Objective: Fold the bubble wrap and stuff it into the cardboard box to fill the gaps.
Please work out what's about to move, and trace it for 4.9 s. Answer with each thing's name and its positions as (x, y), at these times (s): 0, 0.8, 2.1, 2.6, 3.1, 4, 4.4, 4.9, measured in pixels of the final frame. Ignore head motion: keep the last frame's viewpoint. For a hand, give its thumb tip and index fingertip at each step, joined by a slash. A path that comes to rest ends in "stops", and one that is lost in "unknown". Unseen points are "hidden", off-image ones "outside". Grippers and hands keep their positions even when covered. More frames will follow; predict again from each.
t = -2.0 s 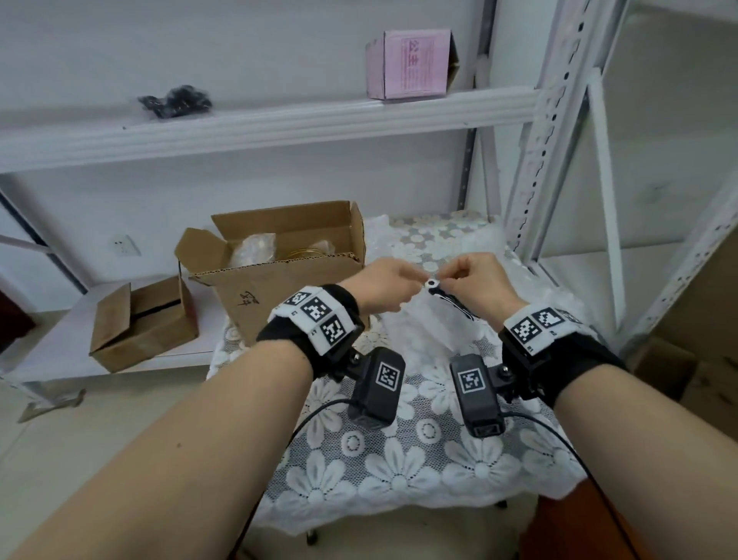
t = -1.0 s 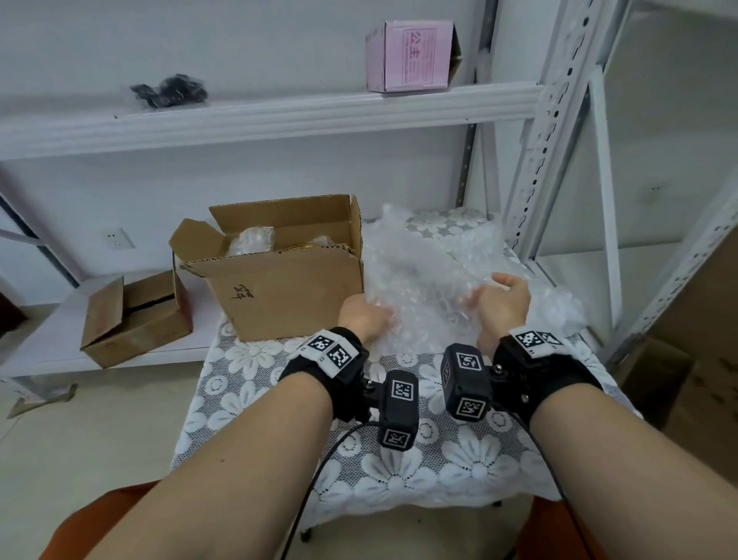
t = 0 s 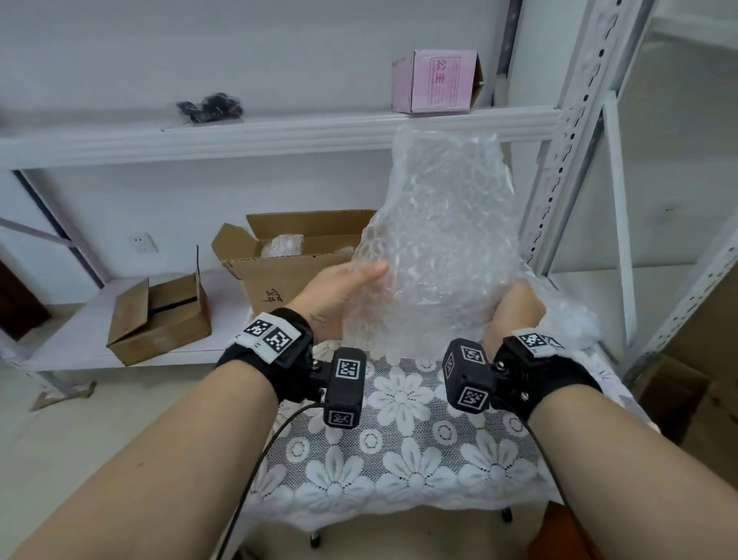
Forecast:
wide bubble wrap sheet: (441, 242) (412, 255) (373, 281) (379, 293) (415, 227) (495, 310) (488, 319) (488, 326)
left hand: (393, 272)/(394, 276) (345, 248)/(350, 266) (303, 217)/(308, 250) (352, 249)/(343, 246) (358, 215)/(361, 190) (434, 346)/(430, 337) (418, 306)/(407, 329) (463, 339)/(453, 321)
right hand: (511, 287)/(501, 290) (513, 218)/(464, 230) (438, 225)/(447, 229) (454, 200)/(446, 234) (468, 248)/(471, 243) (522, 352)/(507, 312) (531, 328)/(554, 350) (538, 336)/(552, 333)

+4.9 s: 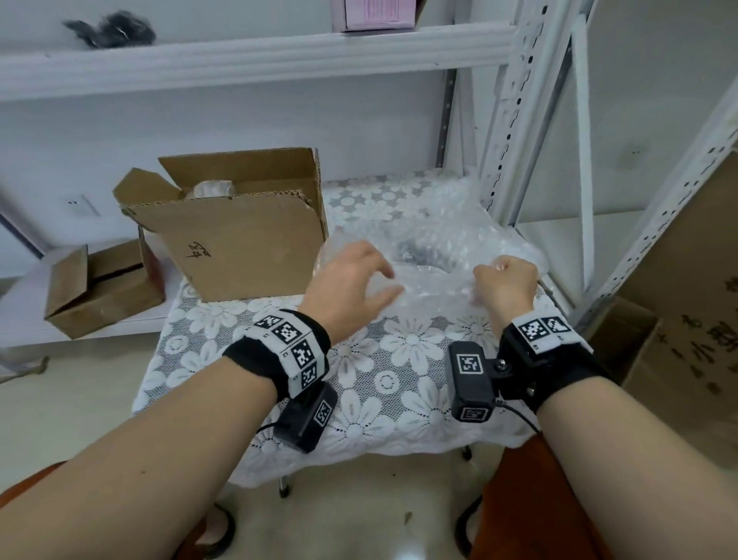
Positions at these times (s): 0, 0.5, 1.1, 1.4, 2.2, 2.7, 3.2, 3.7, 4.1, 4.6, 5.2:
wide bubble wrap sheet: (417, 266) (387, 278) (418, 185) (374, 139) (205, 69) (207, 119) (228, 143) (202, 118) (162, 116) (220, 110) (234, 129)
left hand: (402, 285)/(394, 267) (357, 297)/(377, 292) (383, 228)/(365, 254) (388, 172)/(362, 170) (205, 97)/(232, 99) (220, 157)/(223, 154) (224, 100)/(254, 131) (215, 139)/(224, 133) (165, 132)/(176, 150) (215, 152)/(145, 91) (257, 207)/(257, 196)
right hand: (484, 279)/(496, 274) (382, 322)/(384, 267) (450, 195)/(437, 204) (400, 161)/(388, 156) (289, 42)/(293, 79) (206, 100)/(191, 62) (218, 113)/(207, 129) (256, 133)/(250, 130) (247, 220)/(246, 236) (270, 191)/(289, 150) (280, 201)/(296, 190)

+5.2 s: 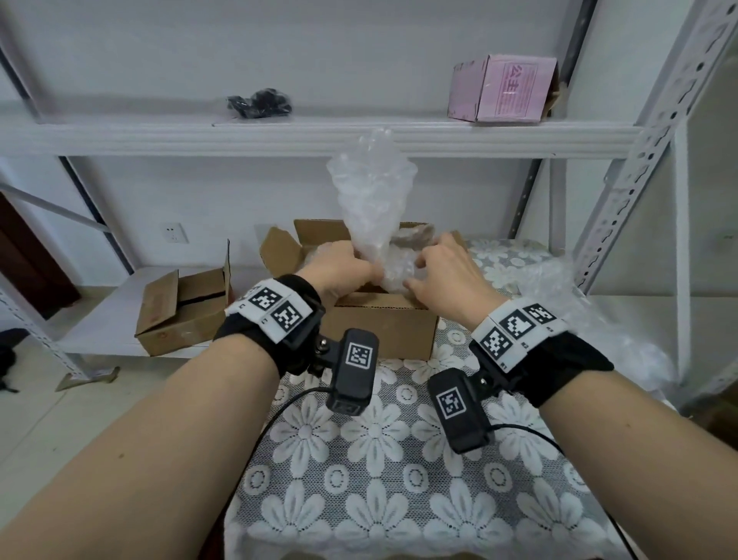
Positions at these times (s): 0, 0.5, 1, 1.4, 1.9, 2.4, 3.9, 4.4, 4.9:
wide bubble wrap sheet: (378, 208) (394, 202) (375, 222) (378, 231) (392, 229) (392, 235) (402, 254) (421, 252) (426, 260)
left hand: (391, 282)/(384, 267) (385, 289)/(397, 265) (393, 284)/(397, 287) (395, 287)/(379, 276) (412, 288)/(400, 243) (414, 284)/(405, 254) (410, 281)/(387, 232) (421, 286)/(413, 265) (430, 280)/(411, 241)
right hand: (408, 276)/(420, 265) (405, 273)/(406, 259) (404, 276)/(415, 253) (392, 290)/(402, 278) (394, 290)/(419, 235) (391, 289)/(397, 257) (414, 279)/(414, 265) (436, 244)/(428, 260) (440, 228)/(427, 224)

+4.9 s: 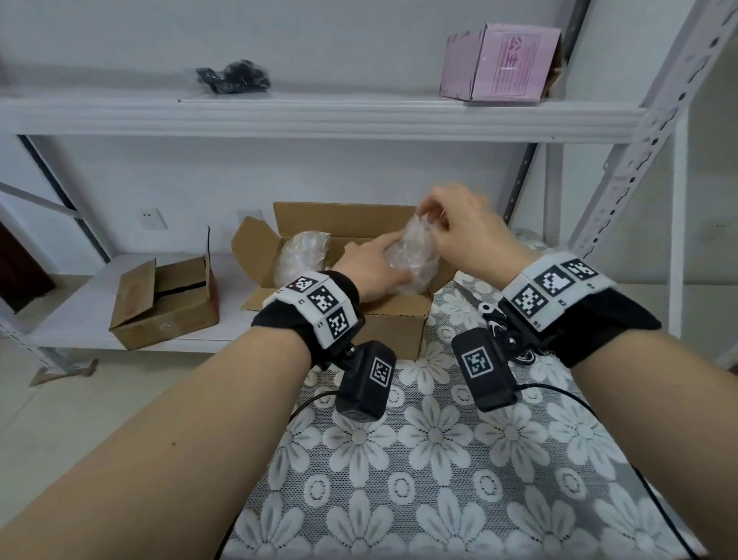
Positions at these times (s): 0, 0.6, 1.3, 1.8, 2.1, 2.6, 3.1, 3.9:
wide bubble wrap sheet: (415, 254) (389, 258) (399, 264) (387, 255) (389, 255) (396, 262) (390, 263) (387, 271)
left hand: (419, 276)/(399, 233) (395, 281)/(389, 237) (397, 283)/(401, 277) (391, 282)/(373, 264) (385, 281)/(377, 247) (388, 276)/(390, 249) (374, 282)/(377, 266) (385, 287)/(394, 294)
right hand: (430, 220)/(416, 215) (392, 280)/(409, 280) (411, 254)/(397, 253) (409, 277)/(404, 282) (407, 281)/(406, 280) (417, 274)/(405, 261) (412, 277)/(414, 278) (393, 281)/(389, 288)

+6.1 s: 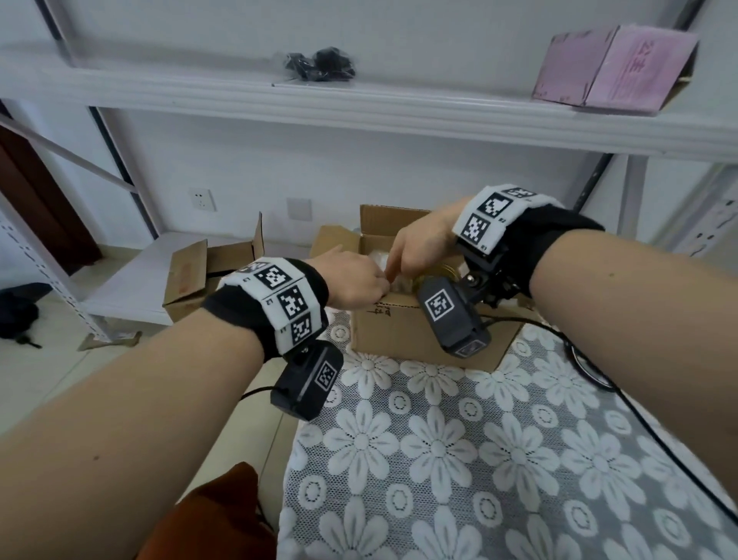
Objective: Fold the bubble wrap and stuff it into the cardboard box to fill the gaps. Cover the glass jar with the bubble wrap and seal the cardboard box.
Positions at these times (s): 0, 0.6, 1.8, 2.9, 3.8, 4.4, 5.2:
long bubble wrap strip: hidden hidden hidden hidden (670, 316) (658, 309) (639, 321)
left hand: (385, 281)/(376, 305) (415, 272)/(403, 291) (465, 285)/(414, 301) (487, 252)/(462, 249) (604, 357)/(634, 356) (601, 373)/(609, 368) (594, 348)/(601, 325)
right hand: (405, 273)/(387, 273) (424, 268)/(397, 265) (474, 292)/(483, 290) (495, 253)/(490, 253) (642, 351)/(637, 331) (646, 344)/(646, 348) (701, 279)/(682, 340)

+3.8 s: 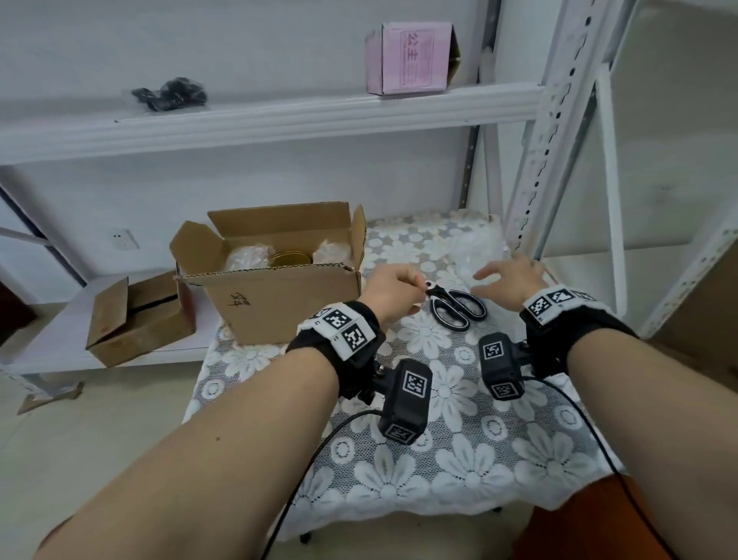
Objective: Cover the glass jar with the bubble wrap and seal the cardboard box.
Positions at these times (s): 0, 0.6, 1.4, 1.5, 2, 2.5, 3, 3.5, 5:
long bubble wrap strip: (490, 256) (483, 253) (424, 264) (420, 232) (426, 209) (395, 178) (361, 137) (333, 138) (246, 158)
left hand: (418, 300)/(424, 293) (420, 315)/(420, 309) (407, 294)/(417, 275) (402, 276)/(409, 241) (377, 252)/(401, 222) (362, 287)/(379, 259) (281, 189)/(284, 201) (186, 137)/(123, 118) (204, 164)/(215, 165)
right hand: (473, 291)/(475, 275) (479, 284)/(484, 288) (441, 220)/(434, 271) (422, 249)/(425, 298) (401, 243)/(446, 209) (389, 177)/(414, 164) (351, 142)/(365, 154) (312, 153)/(313, 162) (310, 173)/(326, 176)

